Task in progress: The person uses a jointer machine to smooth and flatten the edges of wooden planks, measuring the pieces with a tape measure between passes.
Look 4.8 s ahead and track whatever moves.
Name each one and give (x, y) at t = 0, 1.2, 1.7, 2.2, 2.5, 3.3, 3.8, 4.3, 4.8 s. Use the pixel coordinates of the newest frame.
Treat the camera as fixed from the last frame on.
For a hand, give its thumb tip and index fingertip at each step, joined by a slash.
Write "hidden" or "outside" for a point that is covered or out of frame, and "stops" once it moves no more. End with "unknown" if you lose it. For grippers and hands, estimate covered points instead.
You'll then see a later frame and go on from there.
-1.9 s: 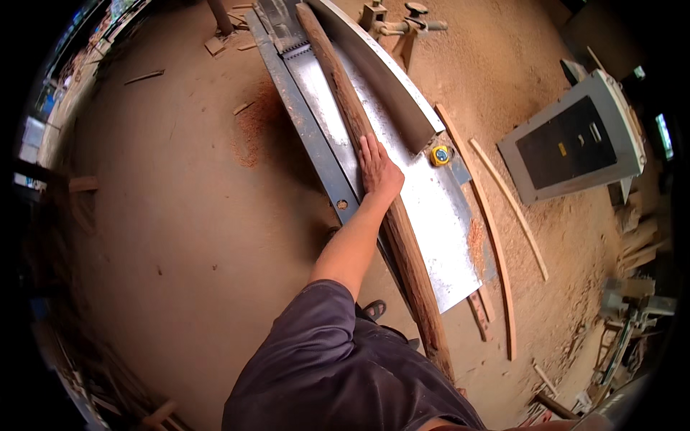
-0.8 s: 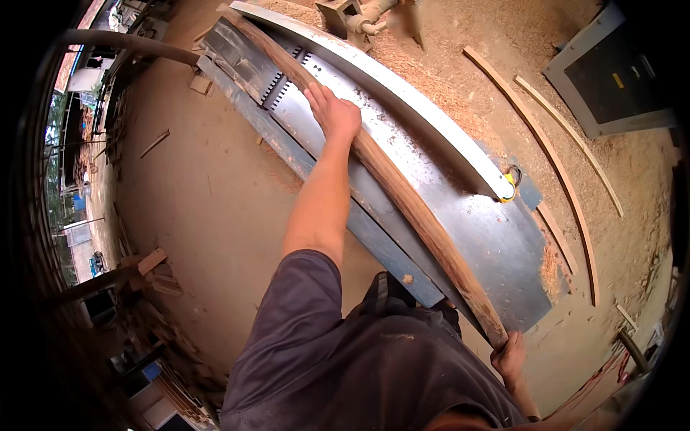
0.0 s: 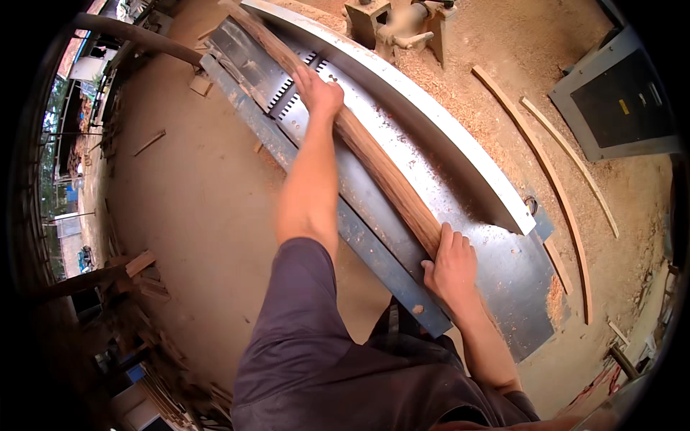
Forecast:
long rough-edged wooden plank: (356, 138) (431, 270) (433, 270) (430, 275) (383, 254) (400, 217) (380, 187) (357, 151) (325, 115)
left hand: (329, 83)/(306, 68) (362, 147)/(336, 131) (349, 137)/(325, 122) (352, 138)/(329, 122) unknown
right hand: (432, 266)/(449, 232) (518, 411)/(522, 402) (516, 409)/(519, 404) (515, 415)/(521, 405) (514, 413)/(520, 404) (504, 404)/(508, 396) (505, 392)/(507, 383) (501, 380)/(506, 369) (495, 364)/(503, 350)

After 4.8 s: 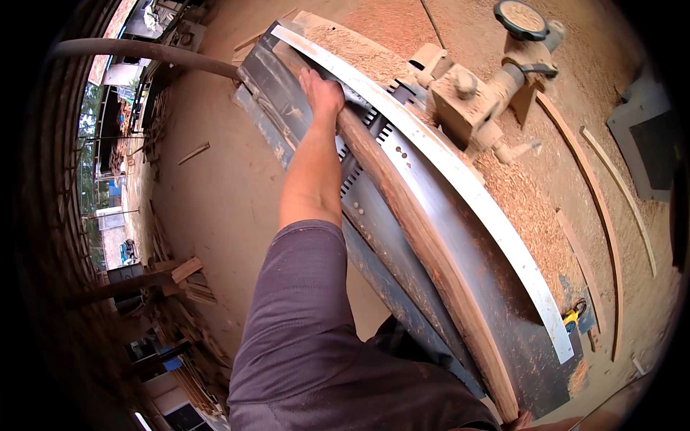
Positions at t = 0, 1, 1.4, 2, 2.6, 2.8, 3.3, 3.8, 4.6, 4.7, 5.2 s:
long rough-edged wooden plank: (397, 194) (414, 224) (414, 232) (393, 200) (373, 168) (380, 174) (399, 219) (396, 209) (378, 180) (375, 177) (371, 172)
left hand: (330, 83)/(315, 71) (366, 125)/(343, 110) (347, 112)/(328, 100) (324, 85)/(310, 74) (308, 58)/(301, 55) (316, 63)/(308, 58) (355, 126)/(332, 110) (338, 104)/(320, 94) (316, 75)/(301, 66) (312, 70)/(301, 62) (309, 64)/(296, 57)
right hand: (513, 421)/(523, 412) (504, 411)/(510, 402) (499, 406)/(504, 399) (489, 385)/(493, 378) (476, 361)/(480, 350) (475, 358)/(480, 348) (468, 366)/(478, 352) (457, 360)/(478, 331) (460, 340)/(462, 310) (457, 335)/(459, 303) (447, 317)/(448, 281)

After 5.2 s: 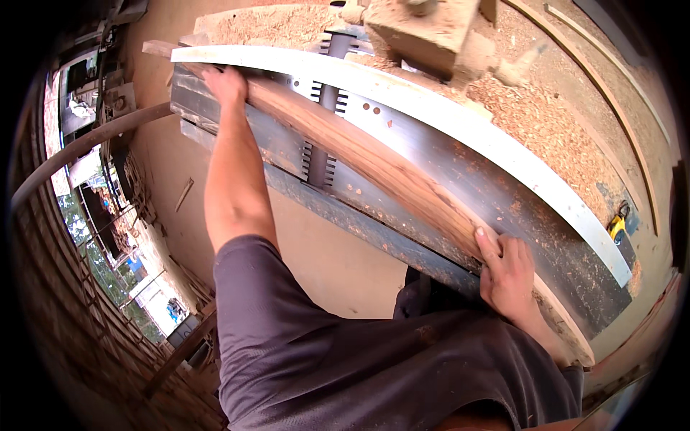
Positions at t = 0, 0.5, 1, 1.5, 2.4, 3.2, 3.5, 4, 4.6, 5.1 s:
long rough-edged wooden plank: (347, 143) (408, 186) (397, 178) (366, 157) (325, 127) (402, 180) (399, 177) (382, 164) (362, 149) (346, 138)
left hand: (229, 62)/(213, 63) (327, 111)/(289, 103) (308, 102)/(274, 94) (278, 84)/(251, 81) (237, 61)/(218, 62) (333, 111)/(295, 100) (312, 105)/(276, 92) (289, 91)/(256, 83) (248, 77)/(234, 68) (239, 61)/(228, 58)
right hand: (492, 267)/(481, 232) (539, 314)/(540, 288) (535, 304)/(531, 281) (515, 290)/(509, 258) (479, 250)/(458, 209) (558, 322)/(563, 305) (556, 325)/(561, 307) (557, 328)/(562, 311) (551, 323)/(554, 304) (543, 312)/(547, 293)

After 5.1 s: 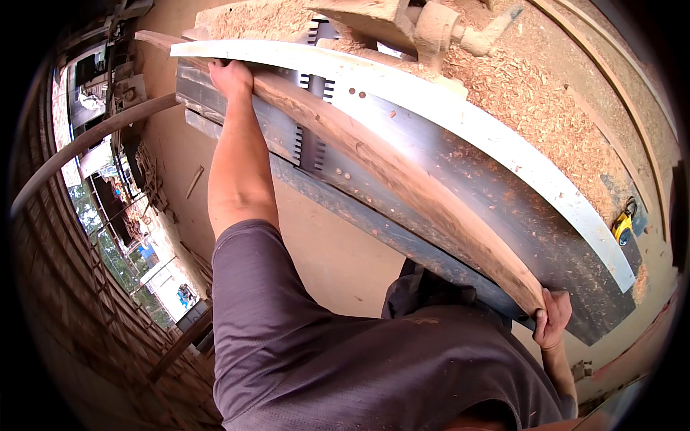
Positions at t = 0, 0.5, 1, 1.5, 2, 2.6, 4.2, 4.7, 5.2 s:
long rough-edged wooden plank: (329, 126) (315, 121) (323, 127) (306, 119) (284, 105) (267, 97) (196, 65) (183, 103) (321, 243)
left hand: (233, 56)/(223, 53) (248, 68)/(226, 63) (309, 95)/(276, 89) (381, 141)/(334, 128) (339, 117)/(301, 105) (309, 105)/(278, 92) (235, 55)/(217, 51) (272, 86)/(243, 74) (428, 270)/(405, 238)
right hand: (541, 311)/(546, 290) (527, 291)/(531, 273) (515, 273)/(519, 256) (491, 252)/(494, 237) (458, 226)/(462, 209) (423, 218)/(418, 193) (296, 128)/(272, 99) (370, 201)/(332, 158) (476, 349)/(488, 302)

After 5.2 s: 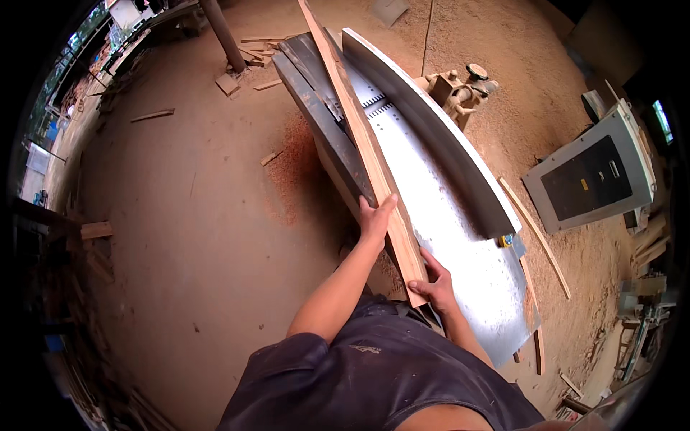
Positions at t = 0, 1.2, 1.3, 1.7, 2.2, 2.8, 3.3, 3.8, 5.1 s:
long rough-edged wooden plank: (361, 135) (371, 312) (373, 319) (416, 387) outside hidden outside (471, 369) (443, 210)
left hand: (394, 199)/(371, 195) (391, 387)/(401, 374) (394, 392)/(402, 379) (435, 427)/(422, 415) outside unknown
right hand: (410, 284)/(419, 252) (391, 417)/(399, 386) (392, 420)/(403, 388) outside outside unknown

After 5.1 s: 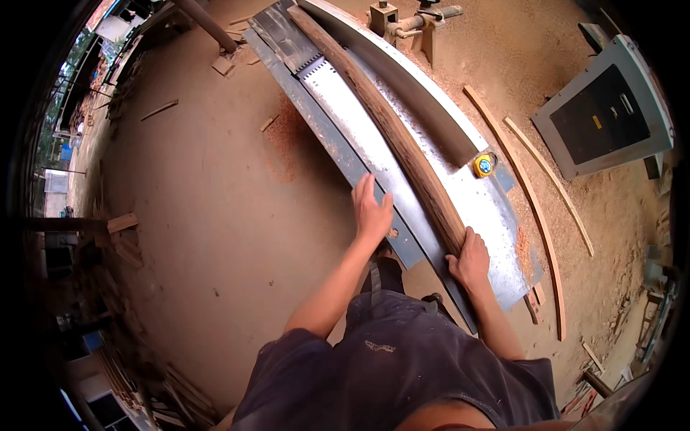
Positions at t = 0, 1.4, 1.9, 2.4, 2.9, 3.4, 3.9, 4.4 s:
long rough-edged wooden plank: (397, 138) (432, 230) (402, 181) (398, 171) (401, 174) (408, 186) (399, 160) (370, 184)
left hand: (387, 195)/(369, 176) (373, 107)/(358, 96) (357, 80)/(344, 70) (349, 73)/(337, 63) (354, 75)/(341, 64) (363, 83)/(348, 71) (350, 67)/(337, 58) unknown
right hand: (452, 262)/(470, 236) (495, 388)/(499, 377) (488, 372)/(494, 359) (482, 365)/(487, 353) (482, 368)/(487, 355) (485, 375)/(490, 363) (484, 357)/(489, 345) (481, 344)/(486, 330)

